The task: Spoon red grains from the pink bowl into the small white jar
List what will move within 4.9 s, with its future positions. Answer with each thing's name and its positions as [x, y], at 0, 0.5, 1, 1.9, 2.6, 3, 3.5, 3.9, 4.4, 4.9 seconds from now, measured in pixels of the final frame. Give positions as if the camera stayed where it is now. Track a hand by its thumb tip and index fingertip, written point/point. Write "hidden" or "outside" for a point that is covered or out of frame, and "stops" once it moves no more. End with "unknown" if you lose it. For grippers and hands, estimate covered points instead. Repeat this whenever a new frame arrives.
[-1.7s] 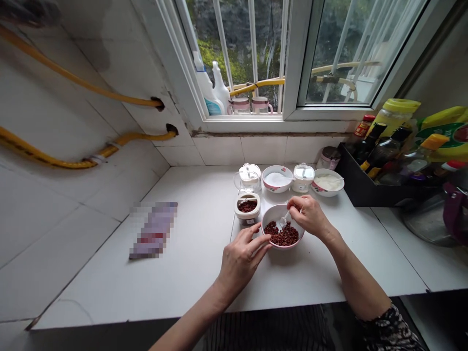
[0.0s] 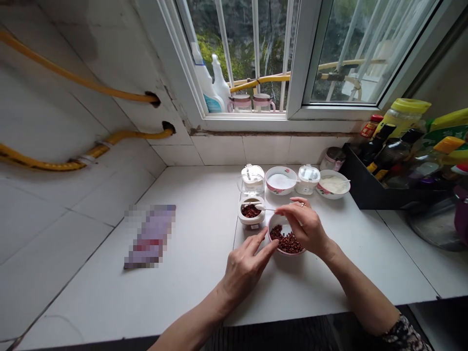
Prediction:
small white plastic spoon: [265, 208] [288, 218] [288, 217] [276, 203] [289, 212] [286, 218] [287, 216] [274, 203] [277, 205] [286, 219]
right hand: [288, 213]/[277, 214] [294, 213]/[287, 217] [300, 207]/[295, 209] [291, 199]/[287, 199] [297, 206]/[290, 210] [292, 212]/[285, 216] [298, 205]/[294, 207] [290, 199]/[285, 199] [292, 206]/[284, 208] [293, 213]/[287, 218]

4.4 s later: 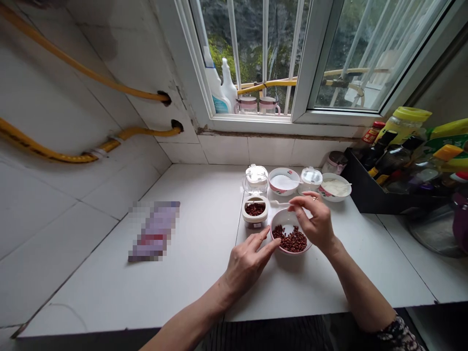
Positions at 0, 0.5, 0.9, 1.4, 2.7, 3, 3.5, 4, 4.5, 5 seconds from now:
small white plastic spoon: [281, 204] [289, 219] [290, 217] [281, 203] [291, 219] [291, 218] [289, 219] [289, 218] [270, 202] [292, 211]
right hand: [296, 206]/[288, 207] [295, 213]/[289, 218] [301, 207]/[296, 209] [294, 199]/[291, 200] [300, 211]/[294, 213] [301, 210]/[295, 212] [298, 211]/[293, 214] [300, 208]/[295, 210] [287, 201]/[281, 199] [303, 205]/[297, 208]

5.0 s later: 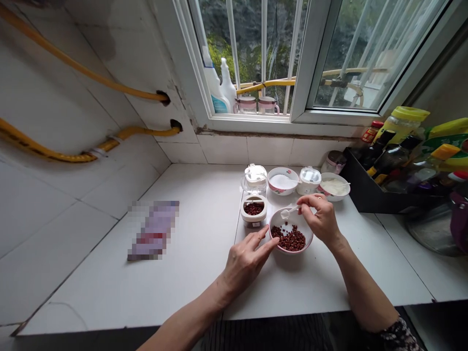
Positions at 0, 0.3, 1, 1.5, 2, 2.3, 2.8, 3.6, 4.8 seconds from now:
small white plastic spoon: [290, 211] [288, 217] [285, 219] [285, 217] [284, 209] [265, 203] [290, 216] [285, 215] [285, 220]
right hand: [301, 204]/[295, 207] [295, 211]/[288, 215] [292, 213]/[286, 216] [296, 209]/[292, 210] [294, 201]/[292, 202] [279, 206]/[272, 206] [298, 209]/[292, 213] [296, 207]/[292, 208] [292, 213]/[286, 217]

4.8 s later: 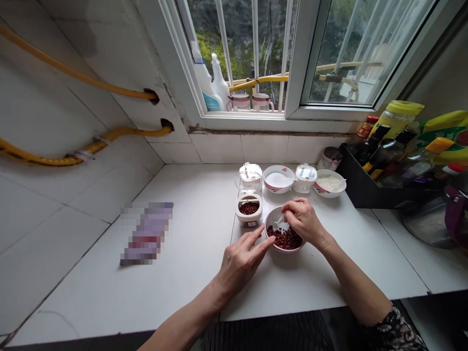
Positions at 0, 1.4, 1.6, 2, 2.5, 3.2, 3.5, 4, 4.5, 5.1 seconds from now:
small white plastic spoon: [281, 218] [257, 205] [276, 204] [282, 217] [282, 214] [259, 201] [281, 207] [281, 221] [286, 216] [284, 212]
right hand: [288, 211]/[282, 215] [272, 210]/[261, 214] [289, 202]/[281, 206] [288, 213]/[283, 217] [293, 207]/[288, 209] [274, 203]/[268, 204] [293, 202]/[286, 206] [290, 212]/[285, 218] [296, 207]/[290, 211] [294, 202]/[291, 204]

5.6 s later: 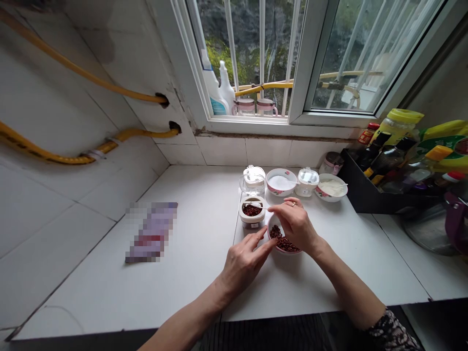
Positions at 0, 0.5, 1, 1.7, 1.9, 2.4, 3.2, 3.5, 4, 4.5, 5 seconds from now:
small white plastic spoon: [263, 207] [290, 216] [287, 218] [287, 217] [287, 217] [285, 220] [283, 222] [286, 217] [269, 200] [291, 211] [285, 218]
right hand: [277, 213]/[268, 214] [297, 210]/[291, 214] [296, 210]/[291, 215] [297, 210]/[292, 214] [298, 209]/[293, 213] [293, 214]/[287, 218] [292, 215]/[287, 218] [295, 211]/[291, 212] [285, 198]/[281, 199] [302, 204]/[296, 209] [293, 212]/[288, 217]

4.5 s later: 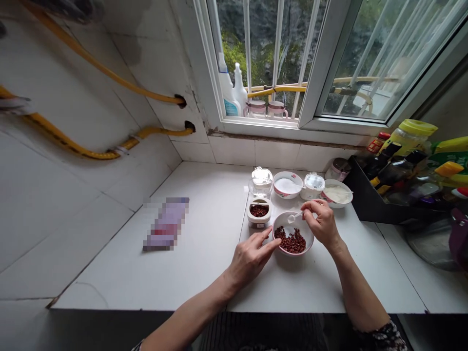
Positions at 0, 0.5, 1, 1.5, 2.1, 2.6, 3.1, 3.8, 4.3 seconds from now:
small white plastic spoon: [295, 215] [289, 221] [293, 220] [288, 224] [287, 214] [273, 206] [288, 224] stops
right hand: [306, 209]/[300, 213] [297, 216]/[291, 220] [301, 213]/[295, 217] [297, 217]/[292, 220] [299, 208]/[295, 209] [287, 214]/[276, 214] [294, 217]/[288, 221] [300, 214]/[295, 217] [297, 217]/[292, 220]

